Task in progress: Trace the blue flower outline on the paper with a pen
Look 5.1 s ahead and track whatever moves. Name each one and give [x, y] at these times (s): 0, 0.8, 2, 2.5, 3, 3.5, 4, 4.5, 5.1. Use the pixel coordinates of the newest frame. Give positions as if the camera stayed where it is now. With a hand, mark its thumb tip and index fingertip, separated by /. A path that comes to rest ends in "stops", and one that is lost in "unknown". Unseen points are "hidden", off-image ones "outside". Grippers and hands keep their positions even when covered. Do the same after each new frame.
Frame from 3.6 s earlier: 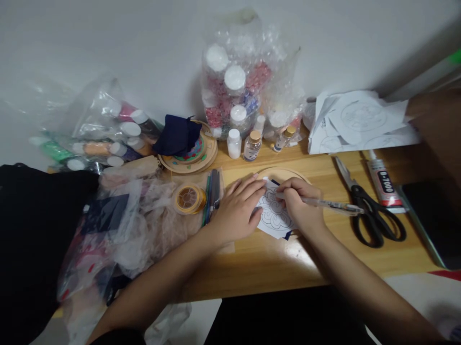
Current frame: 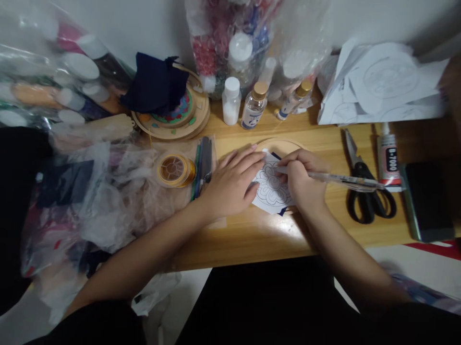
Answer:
clear pen with white grip: [328, 177] [327, 179] [334, 179] [387, 175] [344, 156] [336, 162] stops
right hand: [288, 164]/[279, 169] [287, 164]/[277, 169] [292, 166]/[280, 169] [359, 125]/[321, 148] [289, 149]/[283, 159] [287, 160]/[280, 167] stops

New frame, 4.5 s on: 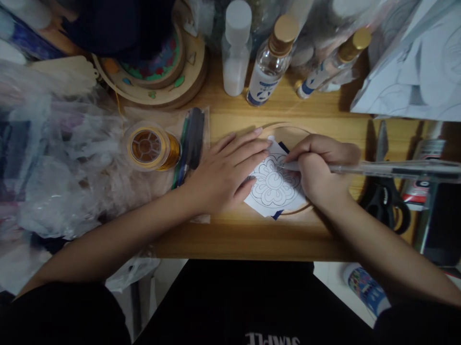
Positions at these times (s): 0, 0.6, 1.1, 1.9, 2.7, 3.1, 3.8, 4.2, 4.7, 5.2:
clear pen with white grip: [369, 168] [365, 170] [364, 171] [365, 169] [363, 170] [363, 170] [361, 169] [360, 168] stops

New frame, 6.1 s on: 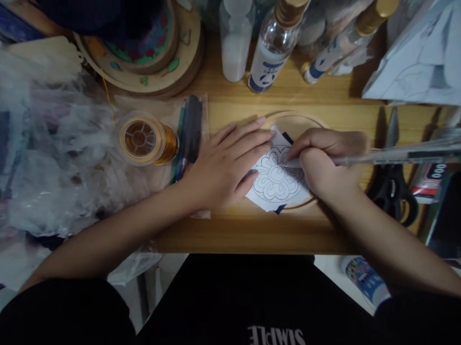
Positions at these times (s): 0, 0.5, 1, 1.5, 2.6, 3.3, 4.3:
clear pen with white grip: [373, 157] [373, 158] [372, 159] [374, 159] [383, 159] [363, 140] [387, 207]
black-handled scissors: [391, 169] [391, 169] [391, 169] [391, 169] [391, 169] [391, 169] [382, 173]
right hand: [298, 150]/[290, 166] [301, 151]/[290, 164] [301, 149]/[289, 162] [302, 146]/[290, 158] [302, 148]/[289, 160] [309, 138]/[297, 146] [372, 189]/[399, 170]

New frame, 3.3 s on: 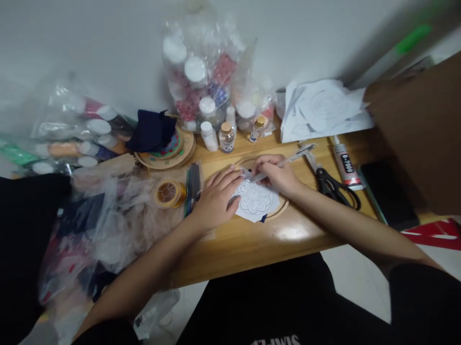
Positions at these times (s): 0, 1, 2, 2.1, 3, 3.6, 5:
clear pen with white grip: [282, 164] [340, 199] [336, 195] [336, 194] [356, 185] [378, 174] [289, 166]
black-handled scissors: [324, 177] [323, 178] [338, 179] [338, 179] [352, 164] [368, 148] [285, 155]
right hand: [259, 169]/[255, 174] [323, 189]/[332, 173] [333, 183]/[339, 172] [332, 182]/[339, 171] unknown

